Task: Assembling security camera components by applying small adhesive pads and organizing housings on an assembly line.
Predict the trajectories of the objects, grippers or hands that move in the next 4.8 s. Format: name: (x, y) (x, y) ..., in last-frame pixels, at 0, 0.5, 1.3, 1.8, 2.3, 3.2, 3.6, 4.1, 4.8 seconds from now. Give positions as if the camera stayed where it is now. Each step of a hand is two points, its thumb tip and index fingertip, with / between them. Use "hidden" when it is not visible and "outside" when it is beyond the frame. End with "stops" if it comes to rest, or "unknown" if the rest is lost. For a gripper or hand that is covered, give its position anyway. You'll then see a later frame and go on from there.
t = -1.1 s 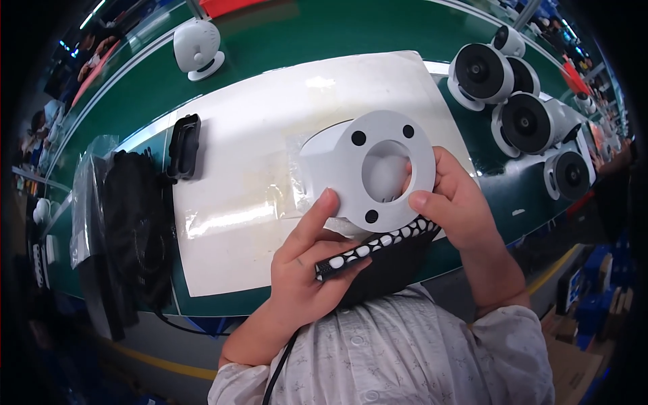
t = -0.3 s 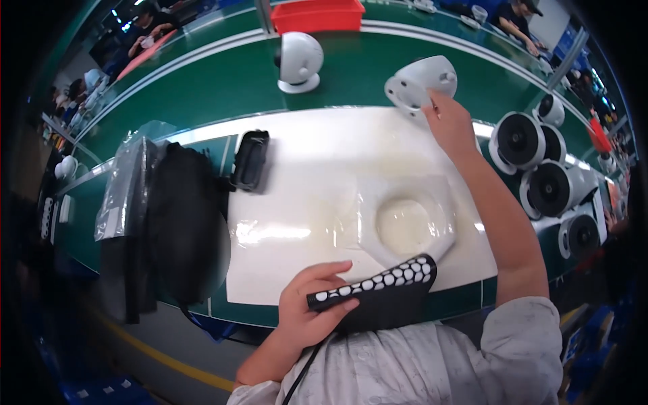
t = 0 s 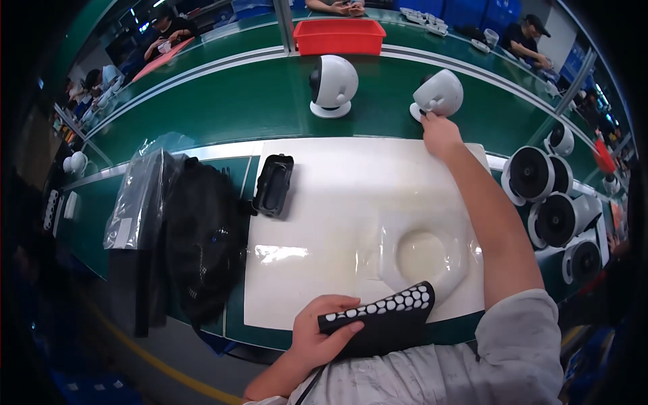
white security camera housing: (438, 96) (538, 166) stops
white security camera housing: (333, 85) (344, 77) (389, 94) (463, 270) (448, 257) (448, 257) (448, 257) (445, 261) (441, 262)
black adhesive pad sheet: (383, 320) (377, 320) (366, 317) (417, 338) (418, 329) (429, 336) (434, 330) (435, 323) (437, 324)
small black adhesive pad: hidden hidden hidden hidden hidden hidden hidden (473, 210) (447, 242)
small black adhesive pad: hidden hidden hidden hidden hidden hidden hidden (489, 190) (452, 178)
left hand: (358, 325)/(347, 314) (353, 323)/(348, 308) (342, 322)/(335, 308) (394, 343)/(386, 338) (400, 331)/(390, 310) (406, 336)/(404, 331) (409, 335)/(411, 325) (404, 327)/(412, 315) (407, 329)/(414, 320)
right hand: (429, 127)/(425, 119) (324, 128)/(336, 109) (374, 117)/(380, 113) (468, 242)/(459, 225) (443, 320)/(456, 307) (457, 326)/(473, 320) (493, 298)/(531, 284) (490, 242)/(496, 211) (465, 249)/(462, 186)

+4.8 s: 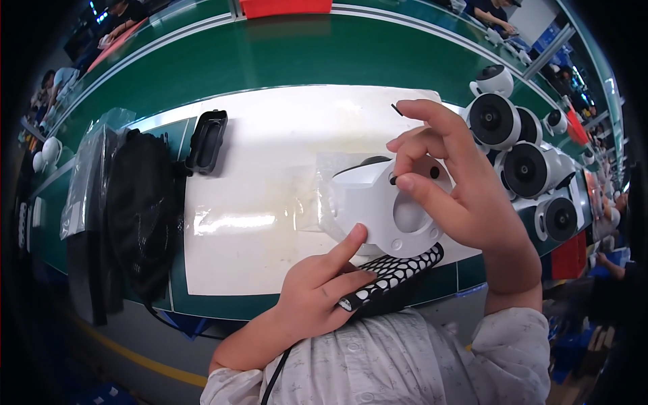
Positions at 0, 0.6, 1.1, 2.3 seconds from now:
small black adhesive pad: (396, 109) (406, 243) (396, 242) (388, 240)
right hand: (414, 183)/(402, 107) (407, 247)/(412, 240) (404, 306)/(402, 238) (435, 257)/(441, 235)

